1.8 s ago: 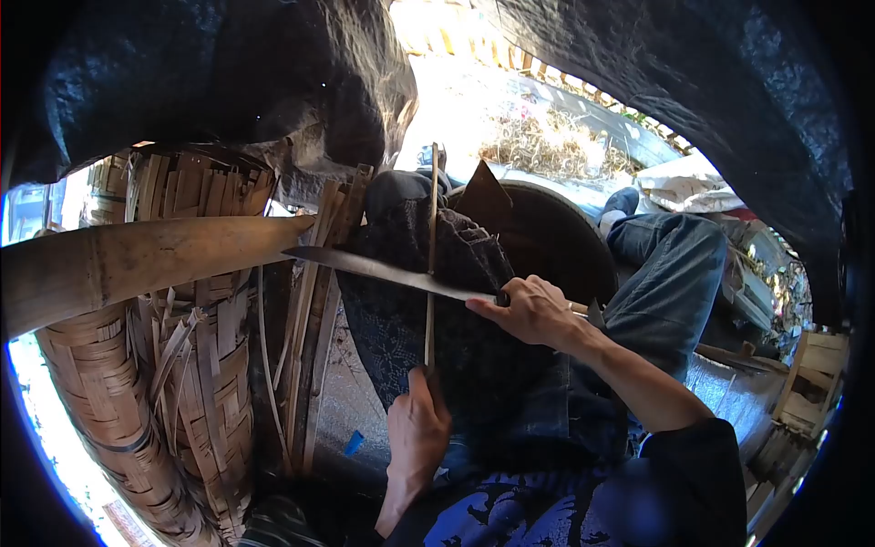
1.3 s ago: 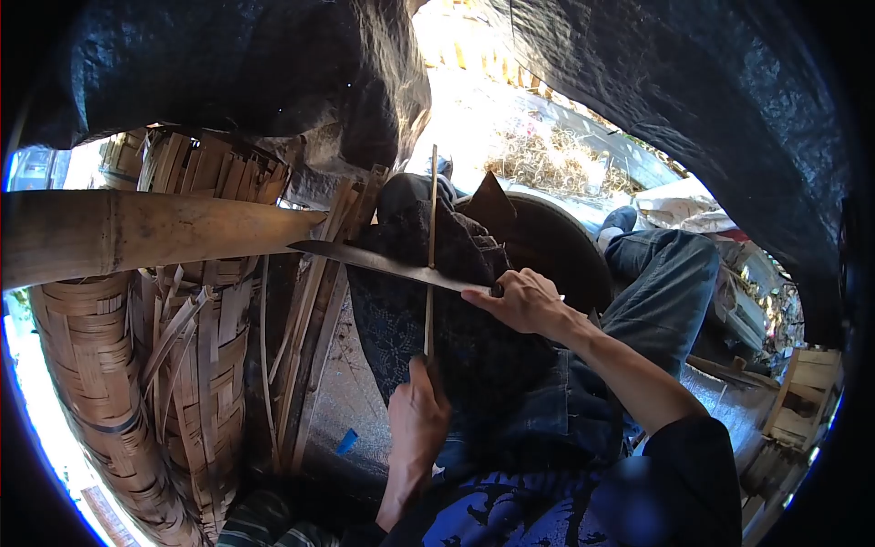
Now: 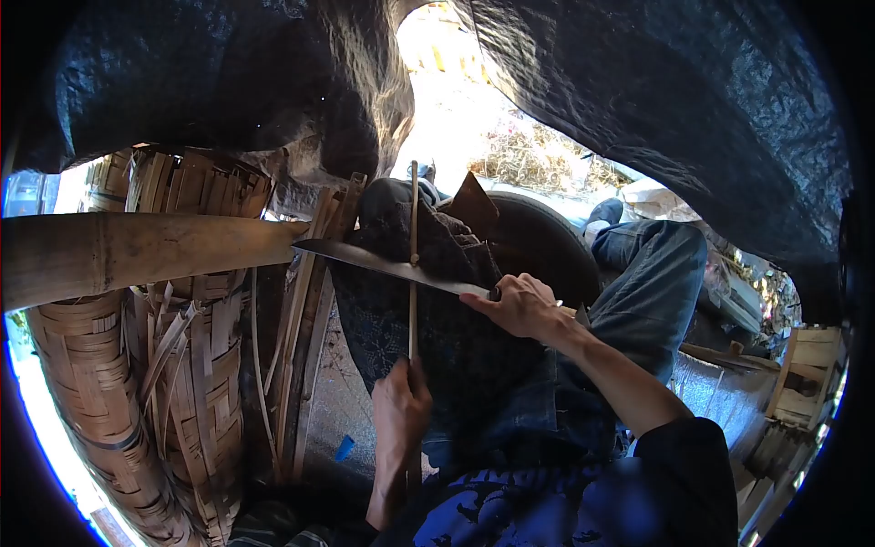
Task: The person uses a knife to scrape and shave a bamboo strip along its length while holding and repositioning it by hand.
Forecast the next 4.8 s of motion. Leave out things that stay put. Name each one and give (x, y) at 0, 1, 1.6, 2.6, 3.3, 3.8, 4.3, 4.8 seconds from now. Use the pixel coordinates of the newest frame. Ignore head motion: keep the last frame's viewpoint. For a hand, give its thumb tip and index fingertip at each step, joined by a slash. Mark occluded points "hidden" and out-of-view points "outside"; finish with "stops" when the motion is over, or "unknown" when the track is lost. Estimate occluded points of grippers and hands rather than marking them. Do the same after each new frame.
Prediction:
long steel knife: (420, 275) (433, 266) (424, 252) (434, 275) (425, 296) (419, 254) (423, 259) (419, 293)
thin tapered bamboo strip: (413, 332) (425, 315) (428, 349) (415, 323) (417, 341) (409, 323) (416, 332) (415, 358)
left hand: (415, 360)/(416, 380) (428, 346)/(422, 360) (434, 385)/(427, 401) (420, 370)/(418, 381) (424, 380)/(423, 397) (411, 350)/(419, 361) (415, 360)/(430, 381) (416, 392)/(421, 411)
right hand: (462, 294)/(509, 309) (481, 296)/(519, 313) (460, 274)/(499, 296) (490, 302)/(515, 307) (470, 319)/(508, 324) (460, 275)/(508, 285) (475, 280)/(513, 296) (468, 312)/(513, 324)

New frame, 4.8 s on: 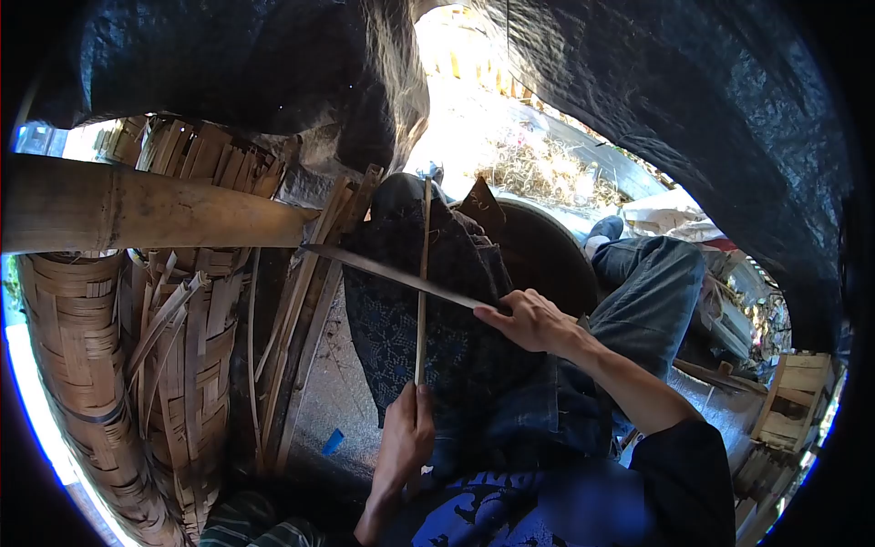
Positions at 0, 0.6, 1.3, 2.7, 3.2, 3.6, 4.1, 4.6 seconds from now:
long steel knife: (428, 286) (423, 269) (421, 275) (432, 237) (447, 231) (444, 258) (443, 199) (441, 244)
thin tapered bamboo strip: (421, 349) (417, 328) (412, 326) (419, 350) (420, 312) (430, 312) (429, 343) (416, 300)
left hand: (421, 383)/(423, 404) (415, 344)/(422, 369) (411, 348)/(416, 372) (420, 373)/(424, 396) (418, 327)/(424, 354) (431, 330)/(426, 345) (425, 374)/(424, 397) (409, 305)/(422, 333)
right hand: (476, 308)/(517, 324) (475, 295)/(511, 310) (478, 299)/(511, 308) (471, 270)/(512, 277) (493, 289)/(524, 263) (490, 292)/(526, 297) (472, 230)/(503, 256) (498, 282)/(517, 301)

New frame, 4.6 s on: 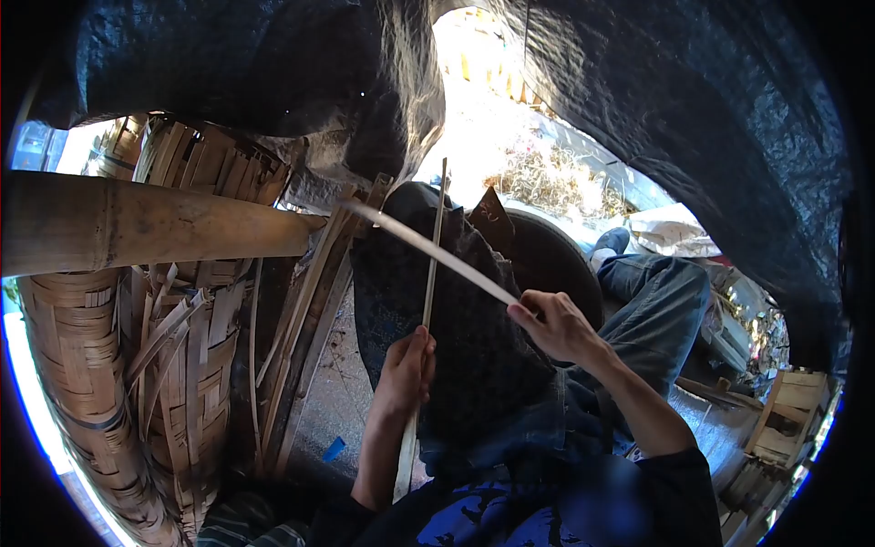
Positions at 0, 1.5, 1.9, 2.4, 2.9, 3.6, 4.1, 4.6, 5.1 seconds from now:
long steel knife: (453, 263) (447, 277) (445, 268) (468, 300) (454, 254) (448, 285) (443, 271) (463, 178) (445, 266)
thin tapered bamboo strip: (427, 320) (431, 316) (425, 336) (438, 320) (444, 332) (434, 325) (437, 334) (431, 360) (430, 313)
left hand: (420, 325)/(432, 353) (433, 316)/(437, 329) (420, 388)/(442, 397) (437, 367)/(430, 372) (447, 373)/(437, 383) (435, 375)/(428, 380) (436, 382)/(431, 389) (432, 416)/(423, 429) (420, 365)/(433, 388)
right hand: (510, 305)/(526, 322) (497, 310)/(521, 322) (497, 304)/(524, 323) (513, 329)/(549, 339) (495, 283)/(527, 297) (495, 315)/(528, 326) (482, 298)/(517, 315) (496, 216)/(520, 250) (501, 305)/(517, 325)

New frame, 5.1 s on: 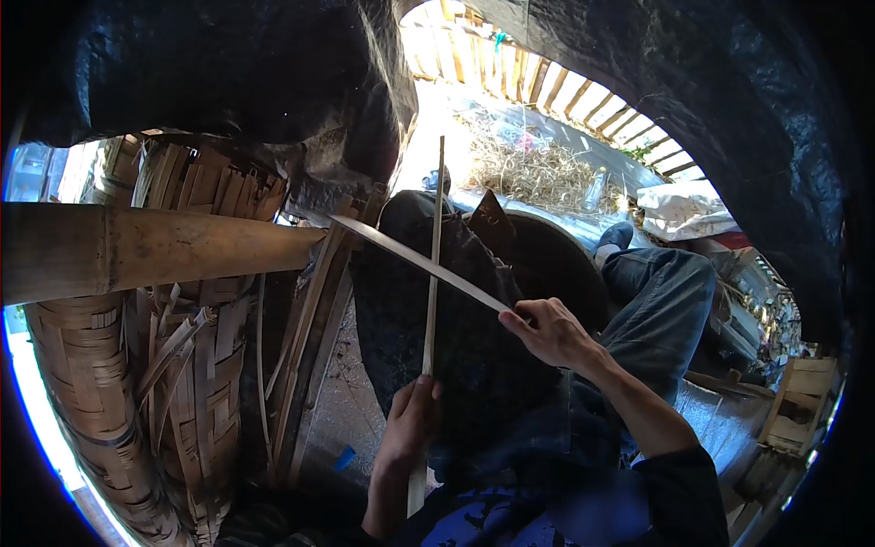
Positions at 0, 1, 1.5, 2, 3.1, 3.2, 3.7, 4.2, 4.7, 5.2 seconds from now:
long steel knife: (444, 273) (434, 240) (434, 258) (450, 166) (452, 231) (450, 213) (450, 283) (450, 284) (457, 195) (469, 283)
thin tapered bamboo strip: (431, 321) (425, 347) (424, 358) (425, 356) (433, 377) (429, 383) (437, 323) (437, 346) (430, 369) (448, 313)
left hand: (423, 373)/(437, 396) (408, 377)/(434, 389) (412, 404)/(419, 417) (418, 409)/(437, 427) (431, 431)/(442, 450) (428, 436)/(441, 456) (437, 345)/(452, 364) (438, 375)/(438, 373) (430, 413)/(442, 432) (450, 352)/(441, 359)
right hand: (501, 310)/(520, 328) (480, 276)/(508, 295) (482, 283)/(520, 298) (498, 218)/(520, 258) (490, 265)/(518, 277) (489, 243)/(519, 260) (509, 317)/(533, 333) (496, 323)/(526, 320) (496, 232)/(520, 260) (525, 316)/(547, 335)

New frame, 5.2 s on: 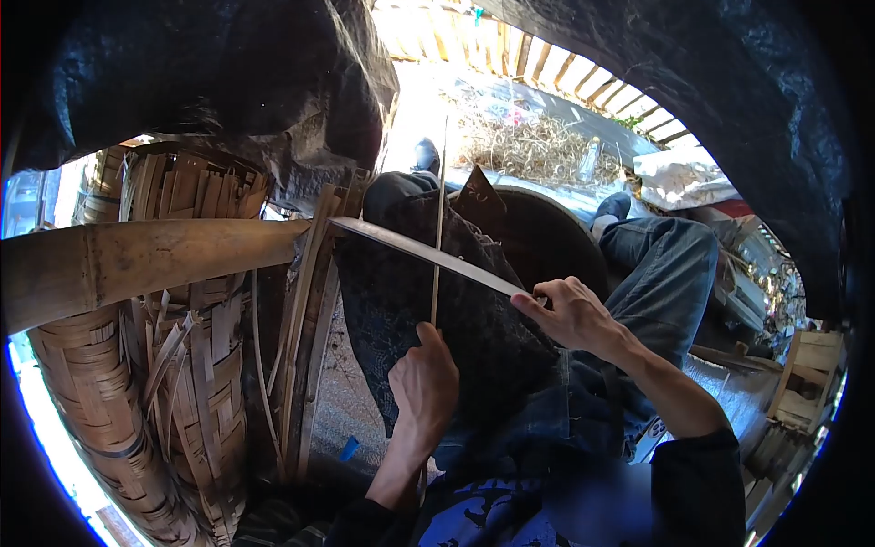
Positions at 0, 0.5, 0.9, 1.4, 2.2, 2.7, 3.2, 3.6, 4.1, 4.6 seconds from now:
long steel knife: (455, 264) (461, 280) (453, 233) (471, 135) (422, 281) (428, 173) (456, 208) (450, 260) (445, 279) (438, 283)
thin tapered bamboo strip: (435, 297) (444, 313) (445, 322) (432, 323) (408, 331) (411, 344) (417, 315) (411, 311) (421, 314) (417, 315)
left hand: (439, 337)/(431, 345) (442, 350)/(437, 352) (443, 364)/(437, 366) (434, 374)/(427, 380) (401, 361)/(408, 376) (402, 383)/(408, 400) (409, 348)/(424, 369) (405, 344)/(421, 362) (423, 344)/(428, 359) (417, 332)/(433, 351)
right hand: (514, 296)/(541, 314) (509, 311)/(544, 317) (491, 264)/(517, 277) (509, 175)/(533, 201) (481, 304)/(519, 308) (471, 208)/(504, 228) (508, 235)/(532, 279) (515, 279)/(548, 312) (508, 308)/(539, 305) (501, 320)/(522, 320)

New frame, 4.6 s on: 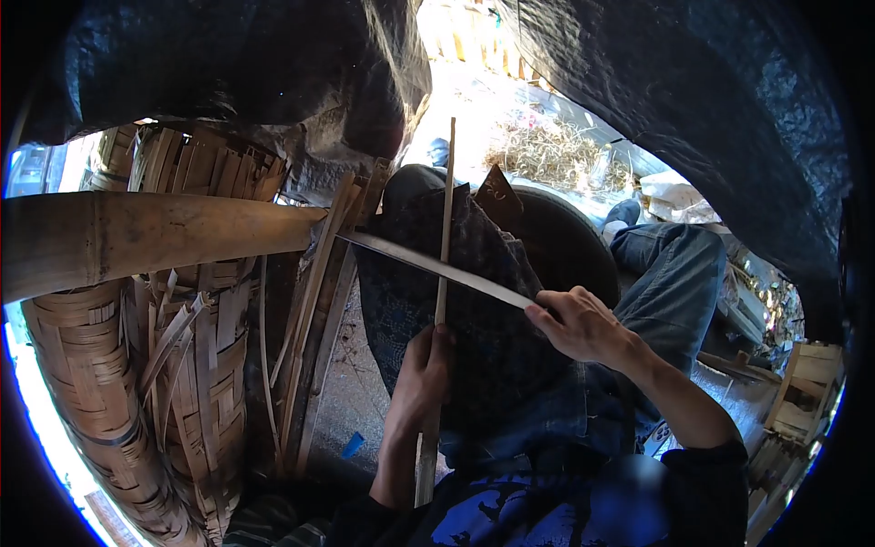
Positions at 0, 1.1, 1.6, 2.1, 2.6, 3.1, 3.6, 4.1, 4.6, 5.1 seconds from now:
long steel knife: (461, 276) (444, 260) (436, 241) (434, 252) (439, 234) (449, 256) (445, 268) (430, 249) (448, 247) (440, 214)
thin tapered bamboo strip: (440, 308) (436, 318) (427, 304) (426, 314) (436, 317) (437, 316) (430, 325) (432, 324) (432, 320) (435, 336)
left hand: (440, 325)/(453, 344) (435, 343)/(445, 358) (425, 318)/(438, 332) (425, 330)/(440, 346) (441, 327)/(455, 342) (432, 329)/(448, 348) (426, 340)/(444, 356) (427, 347)/(447, 360) (422, 343)/(441, 353) (429, 359)/(445, 374)
right hand: (525, 314)/(542, 316) (521, 297)/(504, 269) (489, 267)/(520, 269) (476, 274)/(520, 281) (480, 257)/(518, 271) (503, 290)/(538, 306) (495, 294)/(538, 306) (476, 274)/(519, 286) (489, 273)/(535, 286) (473, 241)/(500, 240)

